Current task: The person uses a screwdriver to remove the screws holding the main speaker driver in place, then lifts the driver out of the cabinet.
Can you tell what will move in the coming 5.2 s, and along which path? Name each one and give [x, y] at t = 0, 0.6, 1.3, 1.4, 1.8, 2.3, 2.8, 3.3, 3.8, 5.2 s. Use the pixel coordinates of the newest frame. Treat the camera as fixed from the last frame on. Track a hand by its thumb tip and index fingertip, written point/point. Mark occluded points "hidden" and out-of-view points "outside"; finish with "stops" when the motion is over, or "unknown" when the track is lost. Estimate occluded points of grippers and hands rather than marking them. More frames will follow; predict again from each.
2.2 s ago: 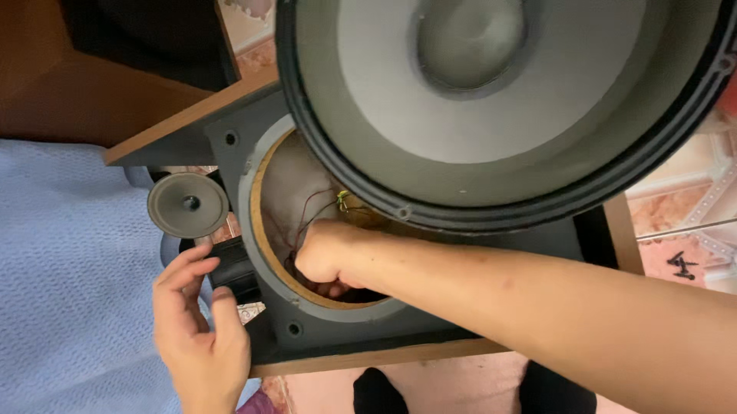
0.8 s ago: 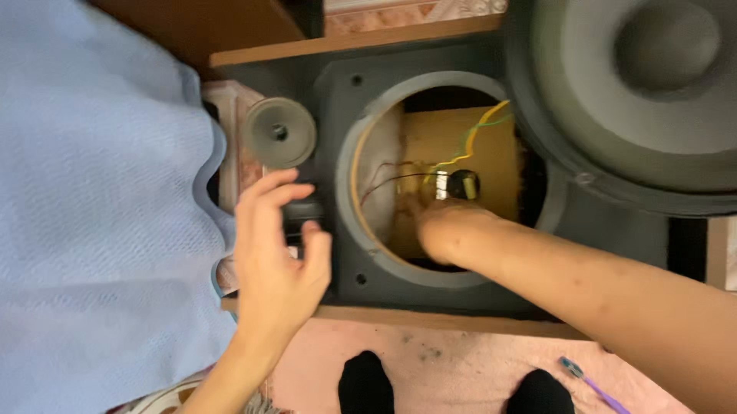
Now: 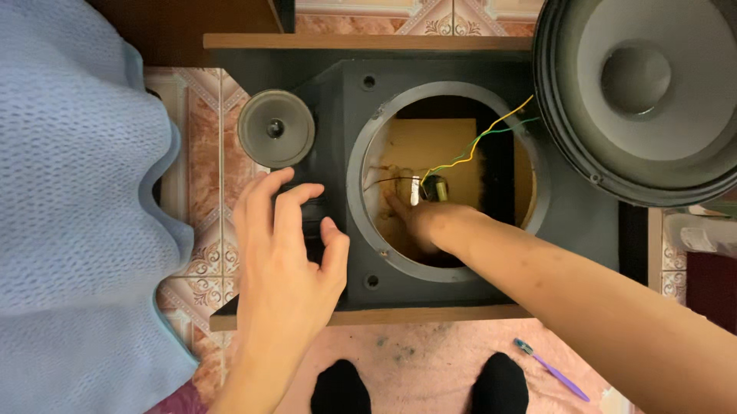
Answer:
right hand: [434, 245]/[389, 199] [436, 256]/[395, 229] [436, 243]/[406, 220] [438, 243]/[397, 211] [447, 250]/[453, 244] [444, 235]/[398, 190] [451, 245]/[401, 194] [491, 251]/[456, 220] [492, 243]/[452, 215] [482, 231]/[438, 213]

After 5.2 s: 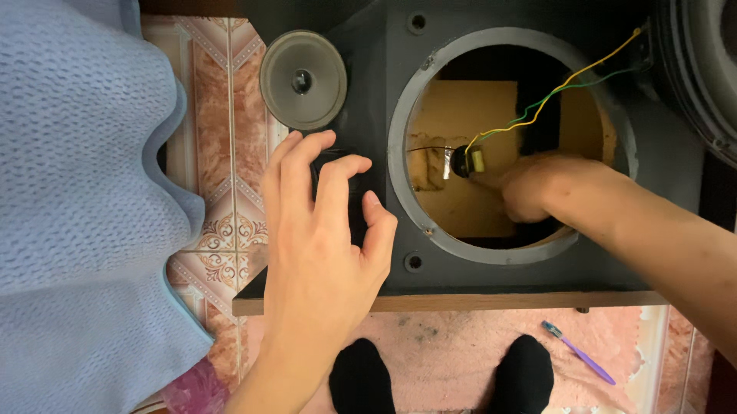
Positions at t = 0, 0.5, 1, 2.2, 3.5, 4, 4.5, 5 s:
yellow speaker wire: [546, 100] [546, 100] [546, 100] [531, 98] [528, 91] [538, 66] [555, 61] [528, 78]
green speaker wire: [557, 90] [557, 90] [557, 90] [544, 89] [541, 81] [562, 61] [579, 58] [557, 71]
right hand: [523, 207]/[470, 187] [510, 215]/[464, 184] [482, 224]/[468, 194] [475, 164]/[492, 174] [467, 170]/[485, 189] [484, 123]/[486, 137] [504, 120]/[508, 136] [467, 137]/[476, 144]

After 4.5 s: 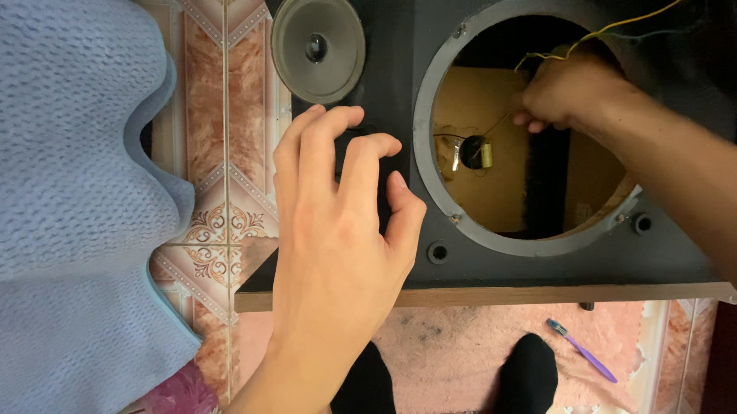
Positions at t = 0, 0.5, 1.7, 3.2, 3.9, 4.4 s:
yellow speaker wire: [584, 38] [574, 43] [591, 66] [604, 61] stops
green speaker wire: [610, 34] [608, 34] [586, 25] [589, 40] [596, 43] [600, 45]
left hand: [386, 184]/[392, 156] [386, 183]/[391, 158] [400, 179]/[392, 155] [386, 173]/[393, 153] stops
right hand: [514, 109]/[517, 125] [480, 123]/[489, 131] [500, 210]/[540, 205] [509, 147]/[487, 142] [528, 162]/[515, 160] [537, 160]/[527, 167]

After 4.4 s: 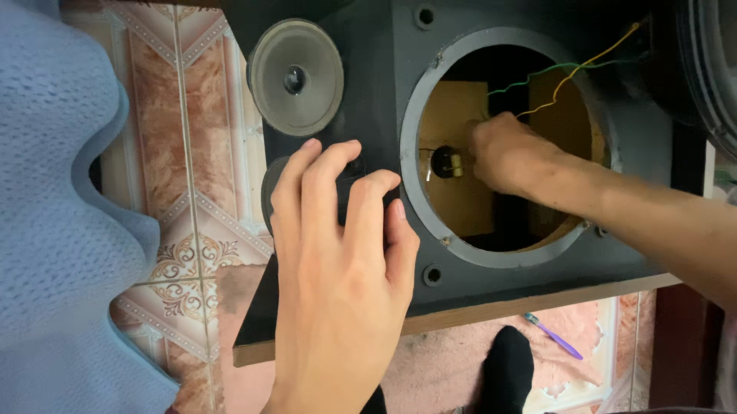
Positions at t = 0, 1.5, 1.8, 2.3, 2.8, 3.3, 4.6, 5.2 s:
green speaker wire: [553, 67] [595, 65] stops
left hand: [384, 211]/[389, 192] [411, 209]/[412, 204] [411, 200]/[410, 202] [404, 195]/[407, 200] [415, 199]/[417, 201] [443, 181]/[426, 179] [434, 195]/[434, 149] [425, 204]/[421, 145]
right hand: [502, 169]/[493, 175] [598, 321]/[619, 309] [578, 306]/[606, 294] [582, 307]/[594, 286] [583, 304]/[595, 281] [588, 309]/[600, 283] [600, 326]/[621, 283] [593, 325]/[612, 287]

